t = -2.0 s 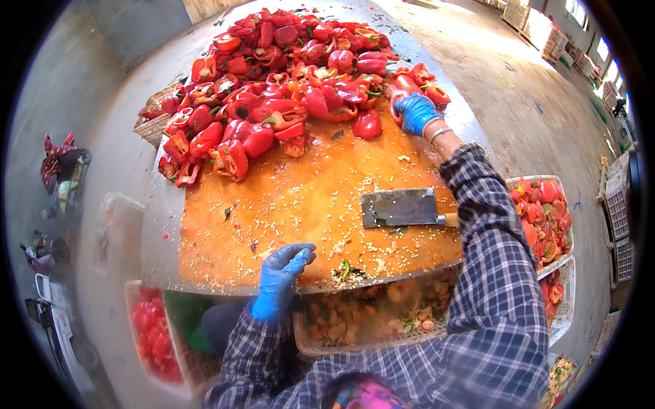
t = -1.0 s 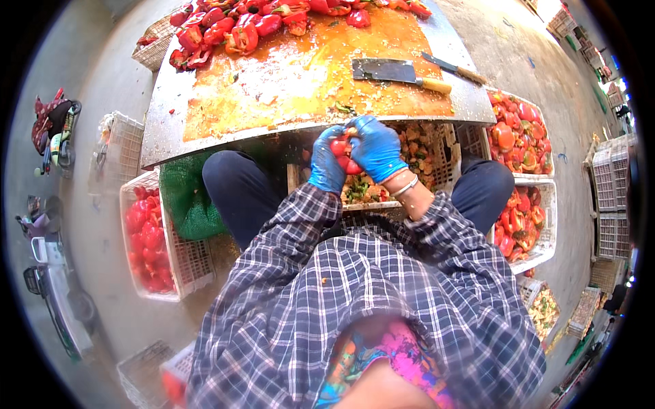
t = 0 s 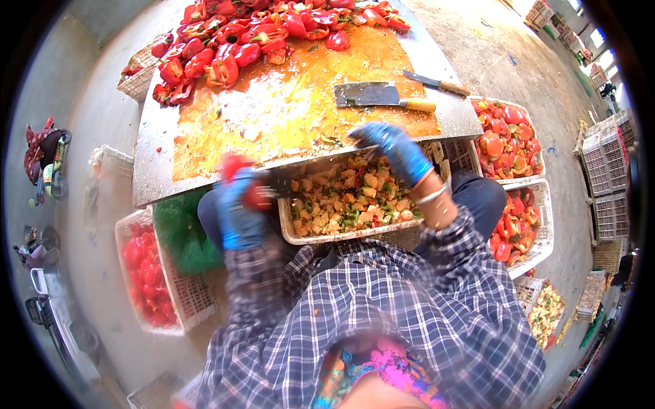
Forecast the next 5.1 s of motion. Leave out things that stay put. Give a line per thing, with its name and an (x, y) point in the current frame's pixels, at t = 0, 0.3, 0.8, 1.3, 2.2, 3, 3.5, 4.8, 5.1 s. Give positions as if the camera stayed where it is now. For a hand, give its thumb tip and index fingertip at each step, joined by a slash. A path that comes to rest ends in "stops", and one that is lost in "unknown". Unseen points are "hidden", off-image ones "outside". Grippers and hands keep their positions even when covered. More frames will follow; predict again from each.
red pepper piece: (242, 176) (101, 256) hidden hidden hidden hidden hidden hidden hidden
orange-red pepper piece with stem: (398, 24) (398, 24) (398, 24) (403, 25) (341, 135) (340, 172) (349, 179) (300, 191) (295, 175)
left hand: (248, 174)/(240, 159) (108, 246)/(96, 254) (160, 262)/(161, 260) (264, 117)/(258, 96) (329, 128)/(338, 117) (331, 149)/(328, 144) (357, 176)/(353, 159) (283, 169)/(289, 161) (283, 155)/(287, 146)
right hand: (366, 131)/(355, 136) (445, 89)/(447, 87) (449, 88)/(453, 81) (404, 31)/(407, 24) (332, 159)/(335, 139) (350, 160)/(342, 152) (362, 156)/(353, 156) (357, 179)/(359, 158) (313, 199)/(306, 173)

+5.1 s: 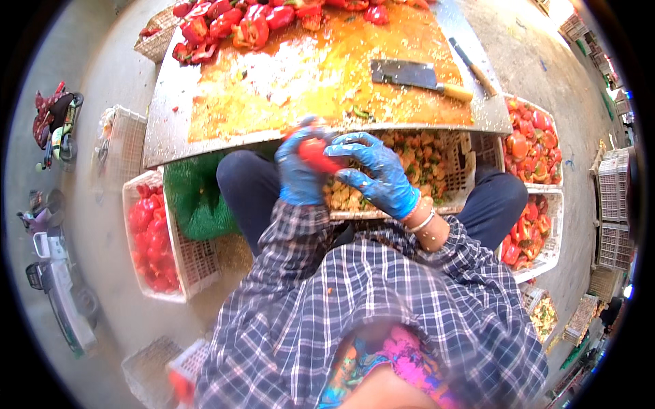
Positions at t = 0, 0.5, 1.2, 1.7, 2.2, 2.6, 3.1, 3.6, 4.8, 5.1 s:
large split red pepper with stem: hidden outside (323, 10) (313, 72) stops
cut red pepper with white core: hidden hidden hidden (290, 34) (290, 34) (290, 34) (290, 34) hidden (297, 90) (309, 99)
smooth orange-red pepper: outside outside outside (419, 3) (360, 30) (363, 59) stops
green and red pepper: hidden hidden hidden outside outside (323, 38) stops
red pepper half: hidden hidden hidden hidden outside (351, 39) stops
tapered red pepper with stem: hidden outside outside outside outside outside (334, 20) outside (388, 48) (397, 44)
left hand: (305, 128)/(310, 119) (126, 222)/(114, 216) (158, 193)/(132, 199) (199, 156)/(172, 151) (205, 147)/(179, 142) (210, 148)/(186, 141) (229, 107)/(210, 94) (244, 68)/(228, 49) (307, 77)/(304, 66) (320, 94)/(313, 80)
right hand: (337, 180)/(332, 150) (435, 80)/(433, 76) (339, 20)/(340, 10) outside (353, 37)/(348, 28) outside (330, 20)/(332, 10) (330, 11)/outside (379, 65)/(384, 30) (318, 120)/(302, 79)

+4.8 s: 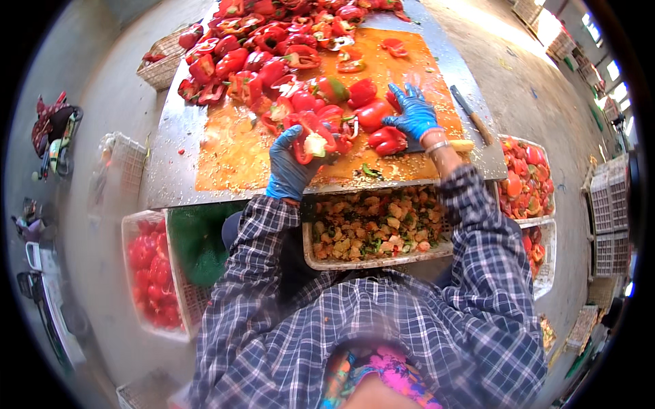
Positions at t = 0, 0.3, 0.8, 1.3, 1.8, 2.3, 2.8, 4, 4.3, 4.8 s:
red pepper half: (388, 141) (388, 141) (388, 141) (388, 141) (388, 141) (388, 141) (389, 137) (363, 202) (359, 214) (359, 222)
cut red pepper with white core: (310, 145) (321, 156) (338, 179) (336, 179) (345, 187) (361, 189) (317, 184) hidden hidden hidden
left hand: (323, 136)/(318, 122) (333, 152)/(328, 137) (348, 188)/(354, 165) (321, 164)/(333, 157) (337, 174)/(349, 160) (344, 176)/(354, 162) (318, 192)/(304, 166) (339, 182)/(356, 169) (354, 199)/(354, 184) (344, 198)/(355, 190)
right hand: (385, 117)/(392, 82) (332, 178)/(319, 139) (342, 203)/(335, 193) (399, 192)/(397, 178) (343, 216)/(346, 207) (362, 218)/(364, 188) (402, 155)/(399, 140) (383, 207)/(385, 196) (372, 201)/(368, 197) (365, 146)/(365, 134)

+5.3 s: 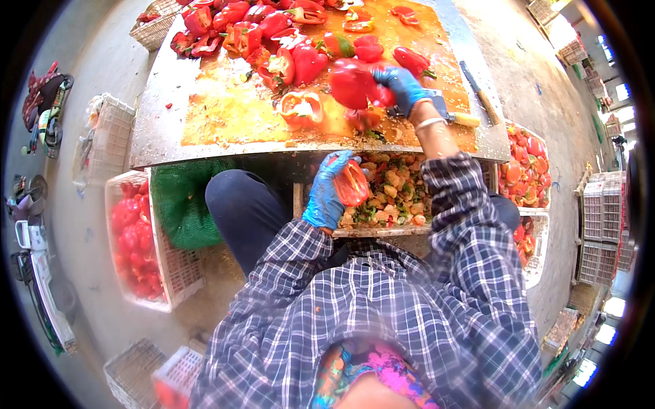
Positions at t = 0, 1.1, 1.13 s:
red pepper half: (350, 183) (342, 168) (344, 169)
large split red pepper with stem: (353, 84) (331, 121) (336, 122)
left hand: (342, 156)/(347, 151) (327, 135)/(340, 124) (330, 135)/(342, 123)
right hand: (374, 69)/(371, 74) (362, 125)/(367, 94) (359, 125)/(363, 96)

